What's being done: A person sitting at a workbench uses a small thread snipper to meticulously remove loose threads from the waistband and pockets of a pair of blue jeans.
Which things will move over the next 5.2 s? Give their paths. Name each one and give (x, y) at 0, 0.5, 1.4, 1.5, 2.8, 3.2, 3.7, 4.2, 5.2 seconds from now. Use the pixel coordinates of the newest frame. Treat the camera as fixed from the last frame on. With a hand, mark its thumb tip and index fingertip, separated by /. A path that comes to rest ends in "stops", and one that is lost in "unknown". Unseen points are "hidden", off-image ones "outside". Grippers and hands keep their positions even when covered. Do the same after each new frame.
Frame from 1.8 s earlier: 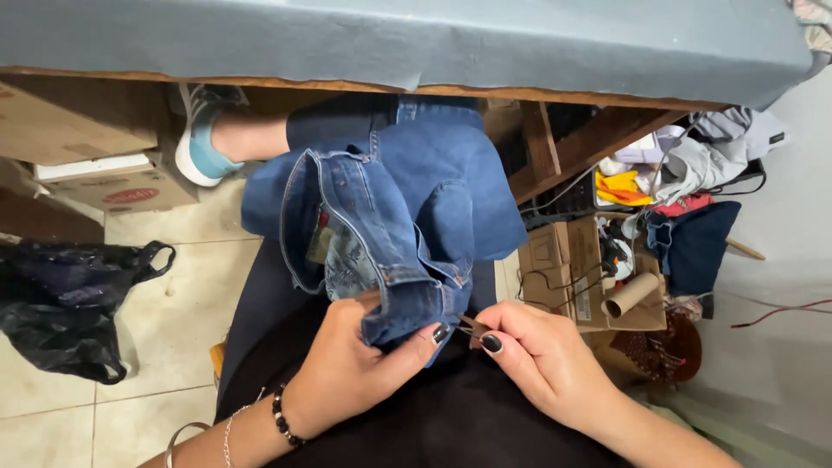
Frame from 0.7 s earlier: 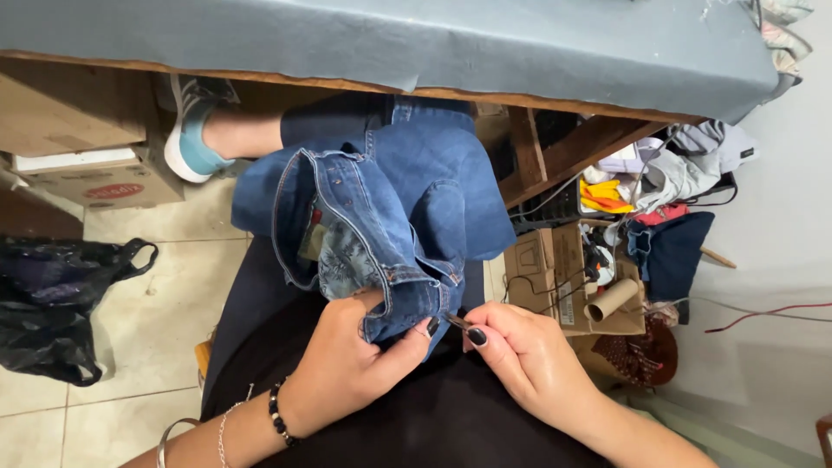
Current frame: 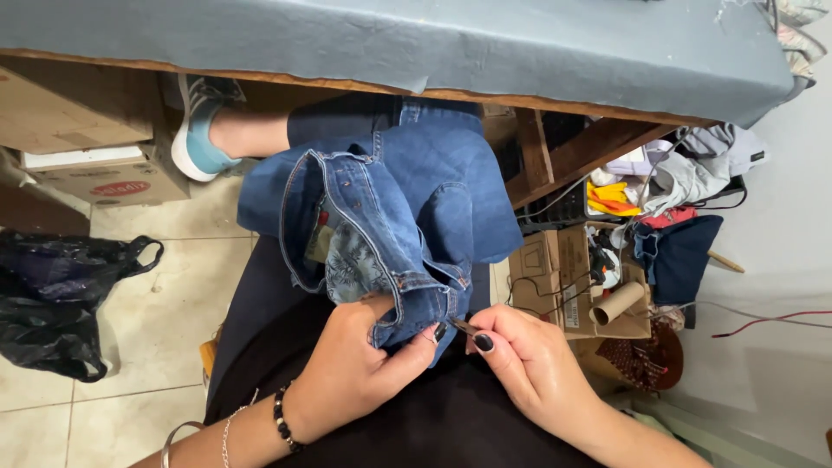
blue-handled thread snipper: (473, 331) (472, 332) (469, 334) (470, 333) (476, 300) (482, 302) (505, 317) (473, 337) (468, 331)
left hand: (432, 335)/(424, 340) (435, 335)/(424, 344) (434, 337)/(435, 325) (435, 337)/(435, 321) (427, 325)/(422, 326) (432, 343)/(434, 333) (424, 331)/(392, 356) (428, 337)/(392, 357) (431, 335)/(426, 342)
right hand: (482, 334)/(470, 350) (480, 337)/(475, 350) (477, 336)/(479, 356) (479, 334)/(480, 357) (447, 300)/(450, 289) (463, 293)/(453, 291) (527, 331)/(487, 312) (483, 344)/(471, 352) (479, 336)/(470, 344)

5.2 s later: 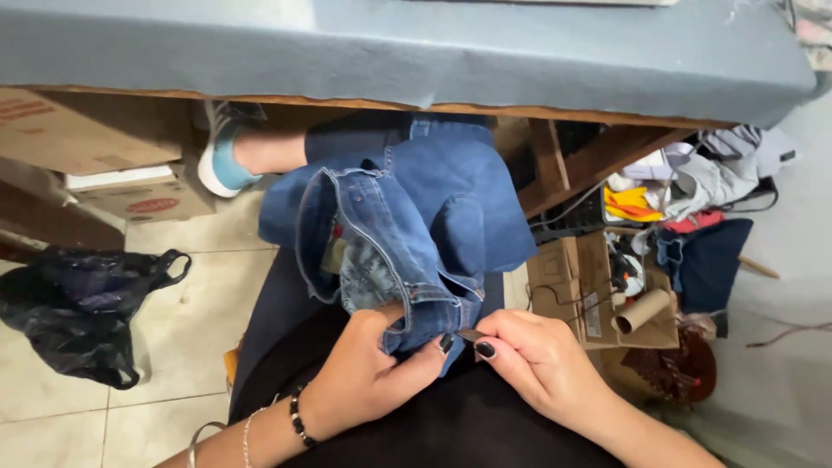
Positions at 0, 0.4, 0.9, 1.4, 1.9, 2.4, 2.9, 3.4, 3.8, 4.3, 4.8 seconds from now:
blue-handled thread snipper: (477, 338) (477, 336) (486, 313) (495, 298) (476, 284) (506, 294) (493, 352) stops
left hand: (440, 342)/(436, 348) (442, 343)/(432, 347) (444, 344)/(446, 336) (440, 335)/(439, 333) (458, 337)/(411, 332) (452, 342)/(443, 326) (451, 345)/(439, 330) (454, 352)/(430, 340) (455, 353)/(439, 340) (453, 346)/(454, 336) (455, 351)/(449, 337)
right hand: (487, 343)/(480, 351) (482, 342)/(482, 350) (457, 327)/(441, 283) (464, 303)/(459, 294) (453, 300)/(446, 308) (512, 299)/(497, 307) (497, 359)/(491, 363) (495, 355)/(494, 362) stops

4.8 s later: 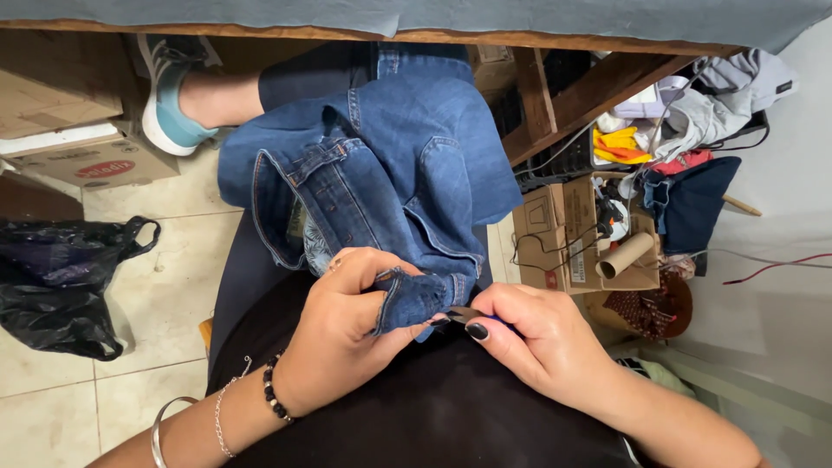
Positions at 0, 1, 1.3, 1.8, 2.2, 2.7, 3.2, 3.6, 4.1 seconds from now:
blue jeans: (378, 195) (377, 193) (377, 194) (373, 194) (382, 191) (384, 196) (331, 207) (364, 212) (368, 201)
blue-handled thread snipper: (471, 317) (466, 315) (467, 317) (460, 319) (479, 278) (493, 256) (446, 305) (352, 210) (440, 236)
left hand: (435, 316)/(427, 302) (434, 318)/(415, 311) (433, 318)/(434, 305) (436, 325)/(437, 312) (426, 311)/(422, 308) (411, 292)/(371, 306) (407, 316)/(403, 301) (378, 270)/(382, 217) (392, 285)/(393, 242)
right hand: (477, 324)/(480, 328) (476, 321)/(477, 327) (477, 322)/(479, 329) (473, 320)/(473, 330) (443, 297)/(441, 272) (454, 250)/(453, 247) (444, 294)/(418, 273) (338, 220)/(343, 223) (407, 249)/(405, 234)

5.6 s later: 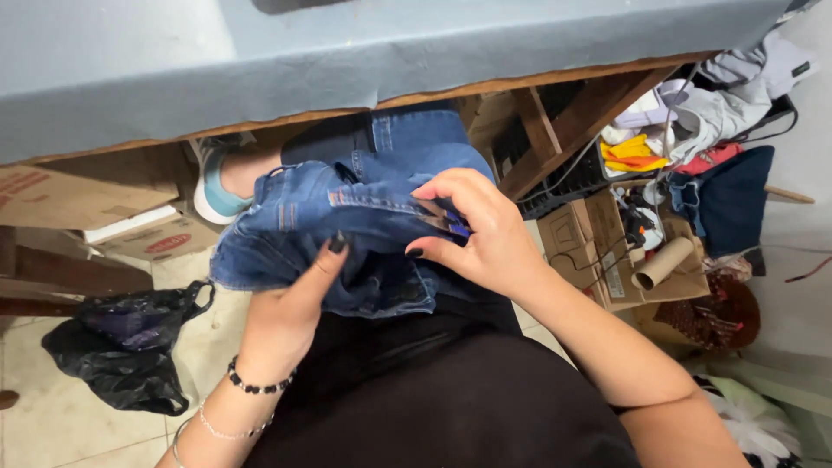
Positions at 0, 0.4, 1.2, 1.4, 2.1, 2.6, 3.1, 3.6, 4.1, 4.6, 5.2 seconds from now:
blue jeans: (361, 231) (394, 242) (400, 246) (399, 244) (394, 246) (367, 252) (360, 250) (355, 255) (354, 254) (357, 262) (367, 266)
blue-handled thread snipper: (446, 220) (527, 242) (532, 228) (525, 235) (518, 237) (472, 273) (476, 246) (455, 245) (454, 261) (513, 297) (488, 328)
left hand: (339, 248)/(342, 225) (351, 233)/(351, 209) (404, 262)/(393, 228) (404, 258)/(396, 230) (440, 282)/(411, 260) (420, 280)/(421, 267) (421, 275)/(421, 263) (401, 282)/(403, 261) (398, 284)/(401, 282) (419, 311)/(423, 313) (442, 331)/(445, 329)
right hand: (408, 241)/(422, 198) (489, 263)/(494, 256) (502, 230)/(502, 240) (490, 245)/(491, 237) (489, 237)/(489, 239) (434, 264)/(430, 261) (441, 251)/(446, 255) (425, 252)/(410, 234) (424, 261)/(423, 261) (520, 297)/(492, 302) (499, 338)/(496, 336)

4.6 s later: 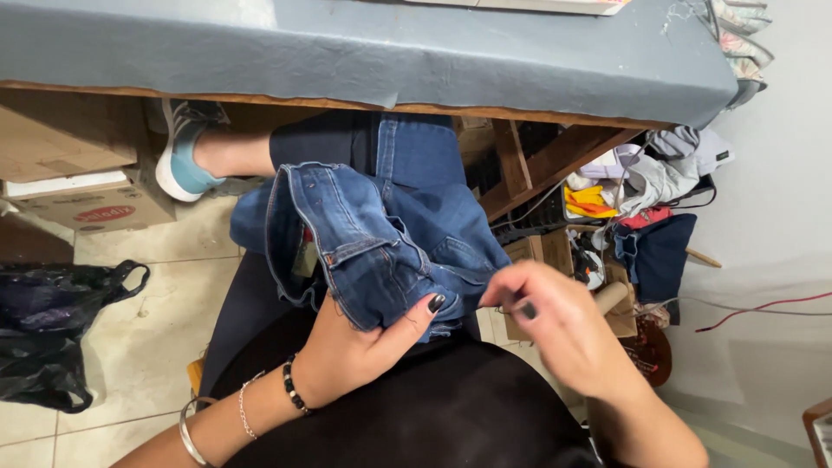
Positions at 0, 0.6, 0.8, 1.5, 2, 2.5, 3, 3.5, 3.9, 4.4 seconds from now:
blue jeans: (372, 248) (382, 253) (383, 254) (382, 257) (383, 257) (379, 254) (378, 250) (381, 249) (389, 252) (391, 253)
blue-handled thread snipper: (516, 300) (487, 328) (487, 328) (482, 328) (508, 325) (497, 278) (490, 278) (492, 278) (499, 337) (491, 343)
left hand: (428, 303)/(428, 307) (450, 324)/(450, 324) (453, 327)/(451, 328) (450, 328)/(457, 315) (453, 336)/(454, 329) (437, 325)/(444, 312) (435, 321)/(442, 313) (448, 328)/(451, 299) (453, 326)/(444, 328) (453, 336)/(447, 324)
right hand: (529, 299)/(491, 305) (501, 337)/(489, 338) (500, 338)/(489, 337) (494, 326)/(482, 348) (509, 319)/(514, 342) (458, 285)/(462, 285) (465, 280)/(465, 276) (465, 272)/(466, 275) (512, 349)/(489, 340) (500, 349)/(483, 354)

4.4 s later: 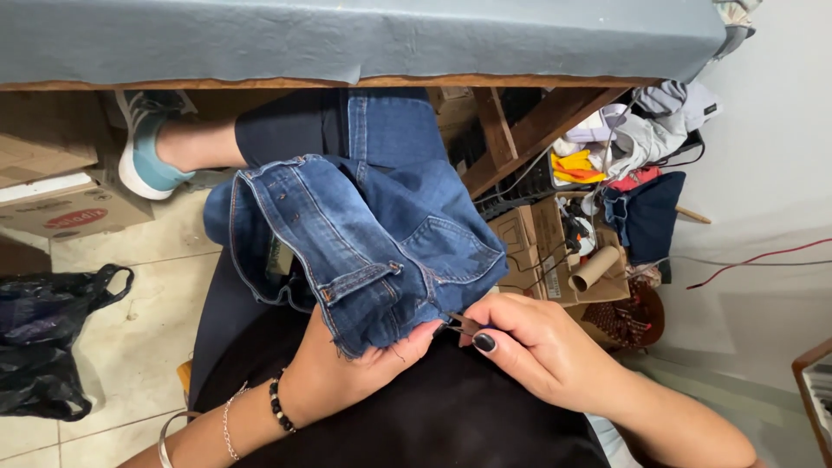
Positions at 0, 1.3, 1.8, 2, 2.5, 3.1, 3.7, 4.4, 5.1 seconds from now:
blue-handled thread snipper: (474, 329) (462, 277) (446, 280) (459, 271) (496, 313) (473, 330) (466, 326) (465, 276) (474, 261)
left hand: (434, 325)/(426, 313) (428, 327)/(427, 292) (429, 320)/(427, 278) (424, 309)/(423, 282) (436, 316)/(430, 321) (436, 326)/(436, 312) (431, 332)/(434, 309) (429, 324)/(427, 285) (435, 307)/(436, 261)
right hand: (483, 335)/(467, 340) (430, 295)/(423, 278) (444, 263)/(440, 253) (451, 266)/(445, 256) (504, 319)/(488, 314) (483, 333)/(471, 337) (476, 325)/(467, 336) (435, 285)/(434, 276) (468, 257)/(456, 240)

